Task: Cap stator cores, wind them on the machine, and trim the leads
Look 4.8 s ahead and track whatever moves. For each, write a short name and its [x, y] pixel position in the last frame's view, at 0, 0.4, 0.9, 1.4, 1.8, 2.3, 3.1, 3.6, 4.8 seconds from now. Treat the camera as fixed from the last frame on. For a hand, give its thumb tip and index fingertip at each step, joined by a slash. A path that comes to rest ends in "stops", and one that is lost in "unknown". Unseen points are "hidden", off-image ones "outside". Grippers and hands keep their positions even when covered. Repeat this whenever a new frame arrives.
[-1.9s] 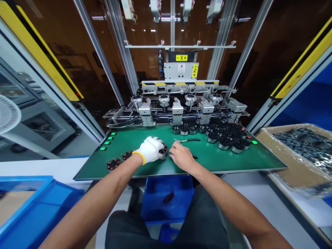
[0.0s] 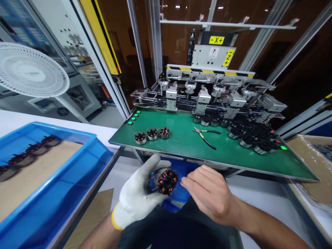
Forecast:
cutting pliers with green-black handles: [204, 136] [204, 136] [204, 136] [204, 136] [187, 196] [178, 193] [164, 167] [166, 189] [193, 168]
copper-wound stator: [167, 182] [161, 177] [138, 166] [132, 166] [133, 168] [137, 171] [156, 186] [153, 189] [146, 192]
left hand: [166, 191]/[155, 158] [155, 182]/[156, 159] [145, 171]/[122, 148] [144, 170]/[119, 147] [145, 172]/[119, 150] [148, 176]/[123, 152] [150, 197]/[154, 156] [145, 202]/[151, 157] [138, 214]/[134, 166]
right hand: [188, 186]/[180, 188] [190, 185]/[184, 188] [199, 144]/[203, 130] [204, 137]/[204, 134] [192, 228]/[178, 196] [180, 229]/[169, 208] [177, 192]/[153, 162] [175, 226]/[156, 197] [200, 191]/[187, 169]

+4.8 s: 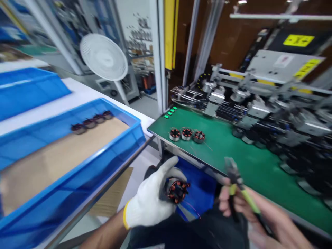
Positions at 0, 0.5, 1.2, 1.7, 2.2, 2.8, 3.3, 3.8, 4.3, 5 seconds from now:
cutting pliers with green-black handles: [241, 192] [237, 166] [234, 149] [234, 150] [248, 153] [248, 153] [235, 150] [216, 207] [212, 208] [207, 193]
copper-wound stator: [176, 190] [53, 139] [66, 135] stops
copper-wound stator: [175, 134] [175, 134] [175, 134] [172, 131] [189, 180] [171, 166] [164, 162] [167, 162] [171, 165] [177, 186]
left hand: [166, 208]/[174, 161] [60, 126]/[48, 130] [139, 120]/[132, 107] [173, 139]/[172, 118] [180, 187]/[178, 156] [176, 173]/[155, 139] [171, 169]/[148, 138] [175, 170]/[151, 137] [177, 173]/[156, 141] [172, 194]/[182, 158]

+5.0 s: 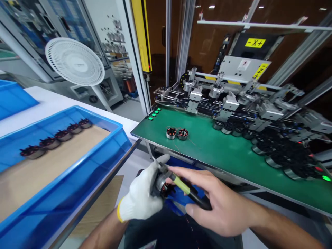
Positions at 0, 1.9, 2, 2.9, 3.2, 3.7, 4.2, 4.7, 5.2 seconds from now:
cutting pliers with green-black handles: [179, 183] hidden hidden [214, 143] [216, 142] [220, 143] stops
copper-wound stator: [163, 185] outside outside hidden hidden hidden hidden [26, 162] [26, 162]
copper-wound stator: [171, 133] [171, 133] [171, 133] [171, 133] [170, 131] [174, 168] [181, 182] [154, 160] [148, 160]
left hand: [159, 193]/[165, 157] [14, 161]/outside [14, 161]/outside [146, 131]/[145, 114] [169, 139]/[168, 119] [171, 175]/[163, 146] [167, 188]/[168, 163] [162, 167]/[139, 141] [159, 165]/[133, 139]

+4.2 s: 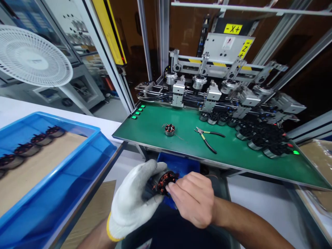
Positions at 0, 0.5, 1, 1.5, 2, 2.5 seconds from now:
cutting pliers with green-black handles: [206, 136] [206, 136] [207, 137] [179, 198] [185, 192] [163, 176]
copper-wound stator: [166, 183] [133, 165] [125, 167] [137, 164] [134, 167] [152, 184]
left hand: [155, 190]/[151, 165] [146, 170]/[116, 146] [143, 168]/[110, 144] [148, 169]/[116, 143] [147, 173]/[123, 144] [146, 192]/[153, 156]
right hand: [172, 190]/[169, 189] [199, 147]/[204, 136] [210, 143]/[204, 138] [181, 236]/[168, 208] [187, 212]/[182, 202] [174, 188]/[149, 170]

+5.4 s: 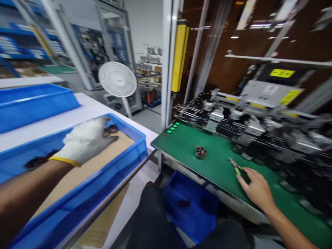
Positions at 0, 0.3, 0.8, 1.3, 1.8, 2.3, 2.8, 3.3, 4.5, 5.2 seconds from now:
cutting pliers with green-black handles: [237, 169] [239, 170] [249, 174] [249, 174] [249, 174] [241, 171] [237, 233] [227, 231] [200, 246] [203, 233]
copper-wound stator: [201, 153] [201, 153] [200, 170] [206, 208] [187, 190] [178, 181] [176, 178] [177, 184] [185, 205] [183, 209]
left hand: [119, 132]/[110, 120] [192, 159]/[192, 138] [201, 178]/[196, 147] [200, 217]/[203, 179] [189, 198]/[181, 162] [182, 191]/[167, 156] [181, 188]/[164, 153] [180, 194]/[168, 156] [189, 225]/[196, 181] [179, 226]/[193, 183]
right hand: [239, 176]/[240, 172] [240, 177]/[240, 170] [237, 188]/[243, 172] [238, 228]/[230, 225] [256, 211]/[256, 214] [240, 178]/[243, 169] outside/[220, 219] outside/[213, 246] outside/[180, 224] outside

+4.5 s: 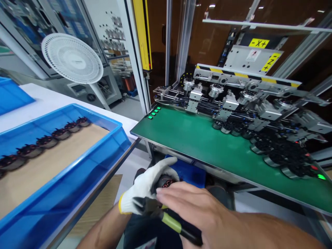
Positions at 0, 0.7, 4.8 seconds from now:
cutting pliers with green-black handles: [167, 218] [176, 204] hidden
left hand: [168, 200]/[175, 160] [159, 202]/[171, 162] unknown
right hand: [182, 233]/[151, 203] outside/[171, 236] unknown

